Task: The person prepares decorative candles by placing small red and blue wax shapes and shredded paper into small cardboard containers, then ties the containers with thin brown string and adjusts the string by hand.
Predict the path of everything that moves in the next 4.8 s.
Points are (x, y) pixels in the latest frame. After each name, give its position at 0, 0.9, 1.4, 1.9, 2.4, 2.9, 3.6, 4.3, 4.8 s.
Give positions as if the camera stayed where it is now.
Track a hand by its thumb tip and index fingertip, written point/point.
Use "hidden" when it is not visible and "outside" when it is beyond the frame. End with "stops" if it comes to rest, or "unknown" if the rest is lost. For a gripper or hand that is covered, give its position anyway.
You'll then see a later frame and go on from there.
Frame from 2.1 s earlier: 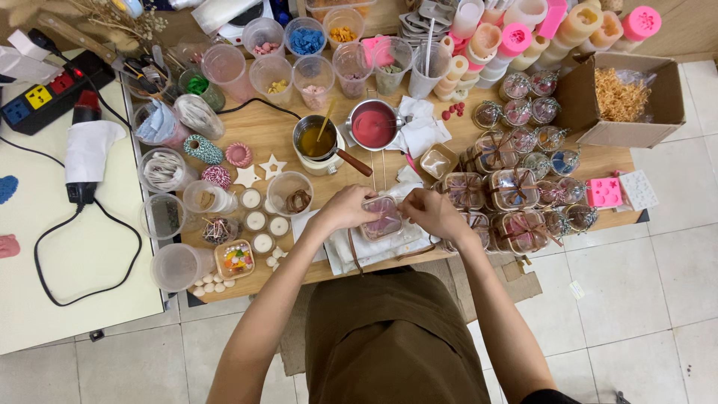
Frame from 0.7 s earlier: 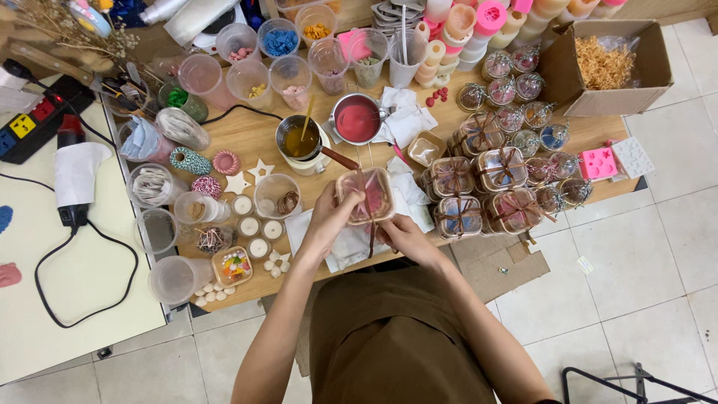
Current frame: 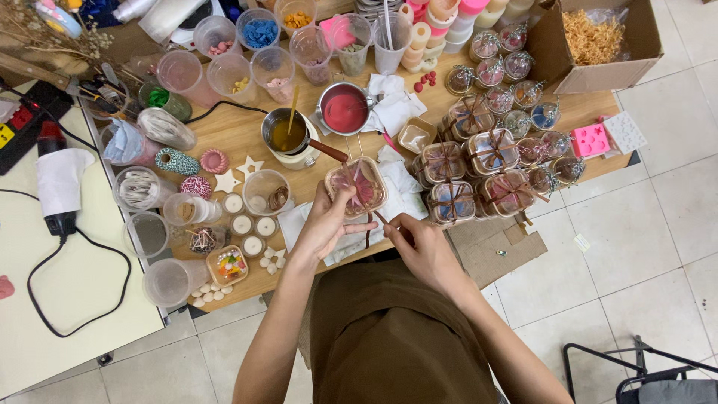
lidded cardboard box with pink candle: (357, 187) (385, 222) (380, 228) (377, 237) (365, 233) (341, 190) (347, 177) (351, 178) (349, 185)
thin brown ribbon: (366, 204) (378, 224) (375, 228) (377, 234) (368, 231) (345, 188) (355, 184) (357, 180) (352, 186)
left hand: (351, 186)/(348, 174) (374, 219)/(376, 204) (369, 225)/(371, 209) (374, 236)/(366, 220) (365, 229)/(355, 219) (340, 191)/(333, 185) (349, 183)/(337, 182) (354, 182)/(343, 178) (344, 185)/(344, 181)
right hand: (390, 228)/(393, 230) (388, 244)/(377, 232) (401, 217)/(387, 230) (396, 233)/(392, 222) (390, 223)/(384, 219) (361, 240)/(373, 216) (377, 200)/(380, 193) (390, 199)/(386, 201) (366, 214)/(362, 217)

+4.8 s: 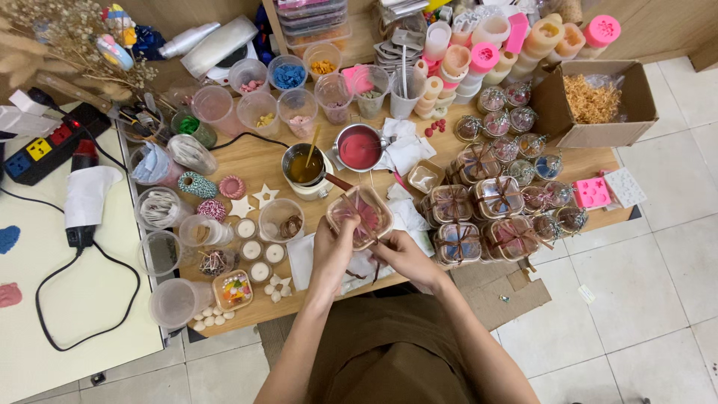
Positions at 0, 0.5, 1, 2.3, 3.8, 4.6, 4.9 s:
lidded cardboard box with pink candle: (359, 217) (371, 256) (377, 261) (379, 246) stops
thin brown ribbon: (360, 218) (368, 255) (376, 262) (373, 245) (379, 233) (395, 225) (388, 223)
left hand: (353, 216)/(353, 212) (366, 253)/(363, 238) (365, 253)/(358, 242) (346, 244)/(337, 234) (351, 246)/(369, 238) (394, 232)/(394, 224) (392, 232)/(395, 228)
right hand: (371, 245)/(367, 249) (400, 229)/(386, 245) (391, 263)/(383, 244) (423, 234)/(414, 224) (426, 222)/(415, 205) (410, 230)/(411, 217) (401, 225)/(394, 201)

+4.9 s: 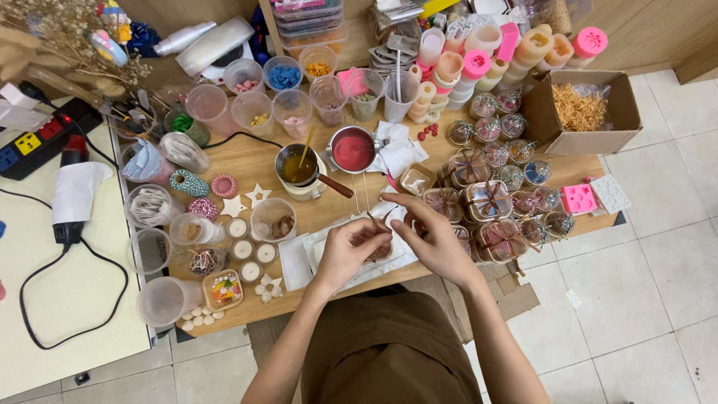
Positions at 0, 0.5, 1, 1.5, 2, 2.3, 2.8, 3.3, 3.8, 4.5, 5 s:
thin brown ribbon: (379, 227) (380, 232) (384, 238) (365, 244) (367, 263) (374, 262) (369, 256) (363, 254) (366, 252) stops
left hand: (383, 237)/(387, 233) (373, 230)/(374, 226) (371, 252)/(378, 242) (362, 273)/(359, 275) (375, 289)/(368, 290) (378, 282)/(376, 285) (355, 270)/(353, 272) (364, 276)/(359, 270) (363, 254)/(366, 254) (363, 250)/(358, 249) (366, 253)/(365, 247)
right hand: (392, 229)/(385, 205) (393, 235)/(392, 226) (384, 237)/(373, 223) (389, 212)/(381, 217) (378, 237)/(362, 241) (387, 249)/(380, 245) (382, 245)/(380, 239) (371, 238)/(371, 233) (370, 238)/(376, 233) (375, 244)/(368, 239) (377, 247)/(368, 243)

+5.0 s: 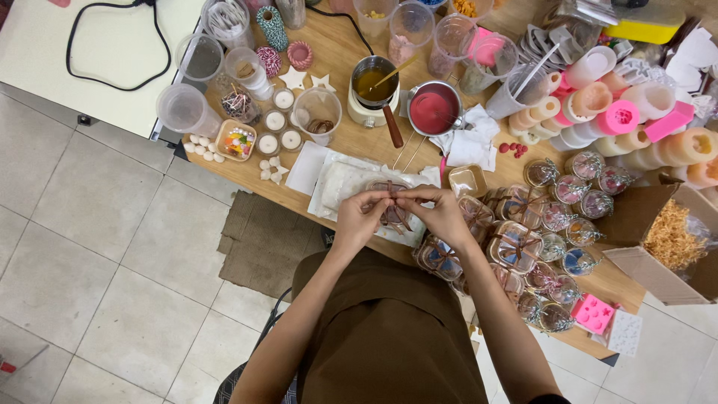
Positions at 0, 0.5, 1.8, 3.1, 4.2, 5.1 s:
left hand: (388, 201)/(392, 197) (392, 205)/(390, 205) stops

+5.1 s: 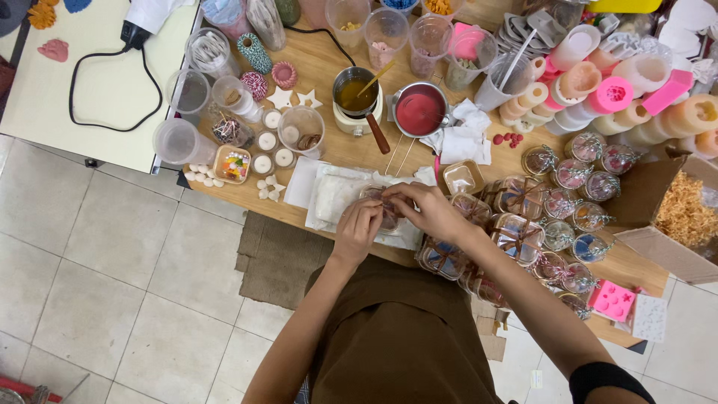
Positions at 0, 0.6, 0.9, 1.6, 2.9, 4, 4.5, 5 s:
lidded cardboard box with pink candle: (381, 210) (381, 210) (381, 210) (376, 213) (456, 258) (454, 277) stops
thin brown ribbon: (383, 202) (382, 206) (384, 208) (379, 213) (459, 260) (454, 277) stops
open square cardboard container: (462, 178) (462, 178) (462, 178) (462, 178) (462, 178) (462, 178) (462, 178) (372, 217)
left hand: (380, 210)/(375, 212) (370, 219)/(367, 214) (373, 222)/(369, 217) (364, 231)/(359, 226) (410, 268)/(417, 254) (414, 277)/(417, 267) (371, 280)/(369, 271) (357, 249)/(352, 237)
right hand: (394, 204)/(388, 194) (398, 207)/(401, 201) (399, 204)/(402, 200) (378, 245)/(383, 180) (443, 285)/(478, 243) (476, 170)/(479, 155) (475, 150)/(474, 152) (393, 199)/(390, 190)

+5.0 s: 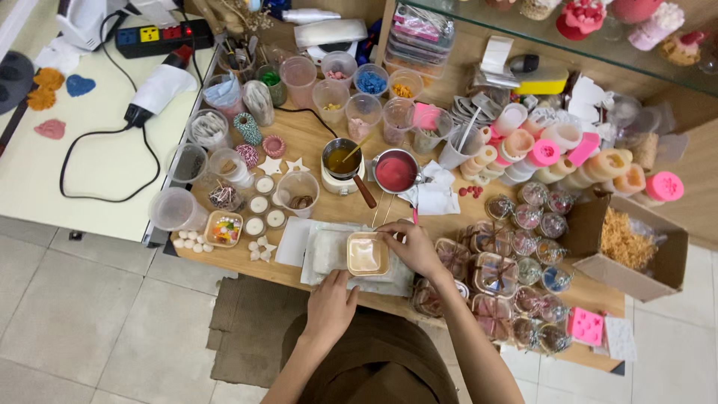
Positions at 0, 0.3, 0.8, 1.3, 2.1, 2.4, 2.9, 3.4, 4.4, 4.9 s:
bunch of shredded paper: hidden hidden hidden (622, 233) (681, 230) outside (665, 229) (607, 223) (385, 232) (383, 251)
left hand: (355, 286)/(348, 276) (353, 302)/(346, 297) (426, 342)/(424, 322) (600, 377)/(591, 366) (652, 338)/(635, 322) (675, 219)/(634, 218) (631, 225)/(634, 225) (613, 234)/(601, 225) (337, 282)/(339, 272) (347, 274)/(345, 261)
right hand: (384, 236)/(379, 229) (381, 232)/(379, 225) (518, 250)/(519, 239) (627, 241)/(633, 230) (689, 227)/(677, 218) outside/(715, 214) (714, 254)/outside (627, 241)/(628, 220) (387, 241)/(386, 225) (387, 260)/(397, 245)

